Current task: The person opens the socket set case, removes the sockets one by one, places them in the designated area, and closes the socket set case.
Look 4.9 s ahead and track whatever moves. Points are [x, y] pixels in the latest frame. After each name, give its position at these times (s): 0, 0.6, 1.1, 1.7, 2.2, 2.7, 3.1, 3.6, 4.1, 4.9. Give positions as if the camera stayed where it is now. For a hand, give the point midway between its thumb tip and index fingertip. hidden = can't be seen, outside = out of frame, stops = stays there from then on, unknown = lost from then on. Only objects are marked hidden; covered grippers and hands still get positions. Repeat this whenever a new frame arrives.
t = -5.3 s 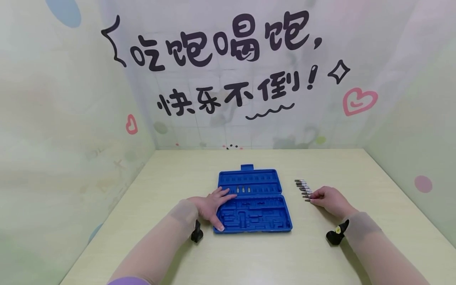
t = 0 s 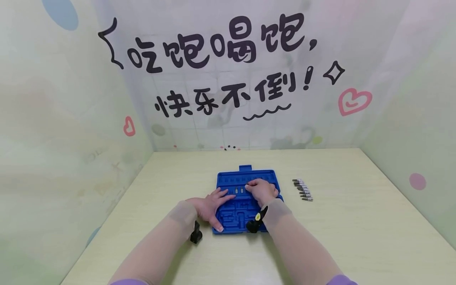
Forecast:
silver socket with dark bit: [247, 185] [248, 181] [254, 181] [290, 188] [305, 195] [308, 202] stops
right hand: [241, 185] [243, 179] [250, 183] [285, 189] [298, 200] [302, 204] [302, 204] [300, 196] [263, 174] [234, 190]

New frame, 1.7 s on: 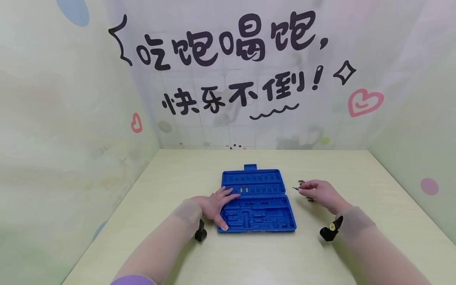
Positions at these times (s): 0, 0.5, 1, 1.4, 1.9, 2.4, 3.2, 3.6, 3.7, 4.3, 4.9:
silver socket with dark bit: [297, 189] [311, 196] [315, 204] stops
right hand: [292, 190] [305, 201] [309, 205] [309, 205] [307, 197] [269, 174] [240, 189] [244, 186] [244, 186] [240, 188] [240, 189]

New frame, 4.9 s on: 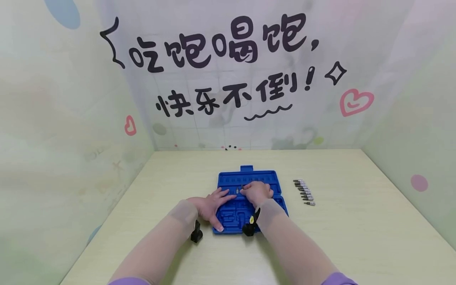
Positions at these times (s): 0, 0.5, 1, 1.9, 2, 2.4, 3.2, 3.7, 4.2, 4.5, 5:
silver socket with dark bit: [243, 188] [243, 186] [244, 182] [270, 188] [277, 189] [301, 196] [311, 207] stops
right hand: [236, 190] [238, 187] [239, 184] [265, 189] [271, 189] [295, 197] [305, 207] [306, 207] [303, 197] [280, 184] [239, 182]

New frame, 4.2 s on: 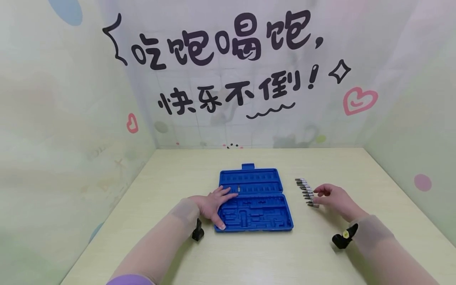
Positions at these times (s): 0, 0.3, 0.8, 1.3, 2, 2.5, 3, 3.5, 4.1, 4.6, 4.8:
right hand: [304, 196] [282, 183] [240, 181] [232, 188] [235, 188] [233, 188] [232, 189] [232, 189] [235, 185] stops

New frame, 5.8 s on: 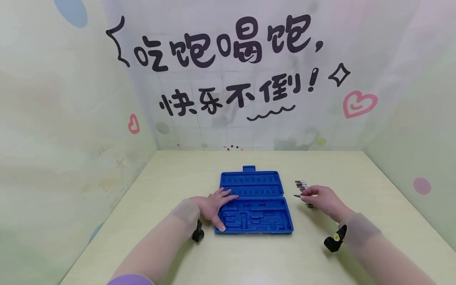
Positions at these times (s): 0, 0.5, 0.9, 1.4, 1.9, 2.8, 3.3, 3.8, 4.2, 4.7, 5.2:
blue plastic socket set case: [253, 201] [253, 201] [253, 201] [253, 201] [253, 201] [253, 201] [255, 200] [254, 198] [254, 200] [254, 201] [254, 215]
silver socket with dark bit: [299, 196] [315, 209] stops
right hand: [293, 197] [309, 211] [310, 211] [305, 202] [276, 176] [270, 173] [272, 164] [274, 165] [274, 166] [276, 167] [283, 194]

